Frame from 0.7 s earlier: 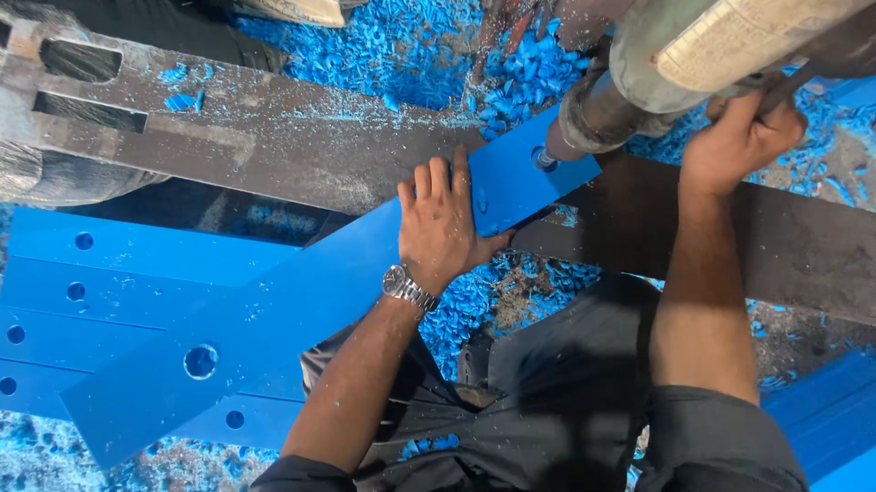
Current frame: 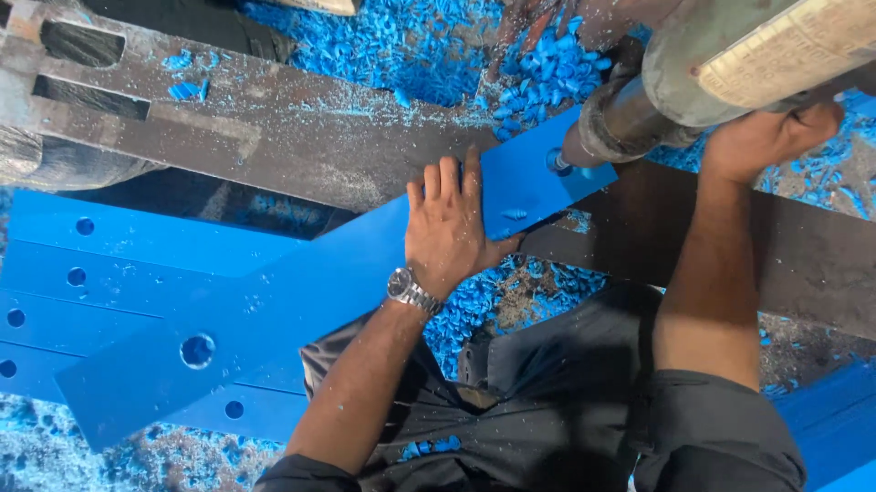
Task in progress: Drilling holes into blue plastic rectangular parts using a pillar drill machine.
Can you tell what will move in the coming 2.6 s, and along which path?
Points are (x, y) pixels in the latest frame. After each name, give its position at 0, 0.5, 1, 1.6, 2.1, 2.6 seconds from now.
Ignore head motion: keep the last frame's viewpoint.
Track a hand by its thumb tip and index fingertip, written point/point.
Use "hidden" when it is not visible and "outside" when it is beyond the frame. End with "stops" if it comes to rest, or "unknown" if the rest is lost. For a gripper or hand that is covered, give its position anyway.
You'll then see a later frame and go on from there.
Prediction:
long blue plastic plate with holes: (337, 276) (334, 279) (329, 265) (330, 285) stops
drill press feed handle: (810, 98) (809, 106) (821, 107) (812, 104) (811, 164) hidden
left hand: (515, 243)/(468, 144) (519, 239)/(469, 142) (515, 254)/(473, 151) (516, 251)/(469, 151) (519, 252)/(473, 153) (518, 260)/(476, 165)
right hand: (791, 77)/(765, 78) (797, 69)/(792, 54) (770, 79)/(820, 59) (788, 72)/(805, 50) (757, 184)/(763, 183) unknown

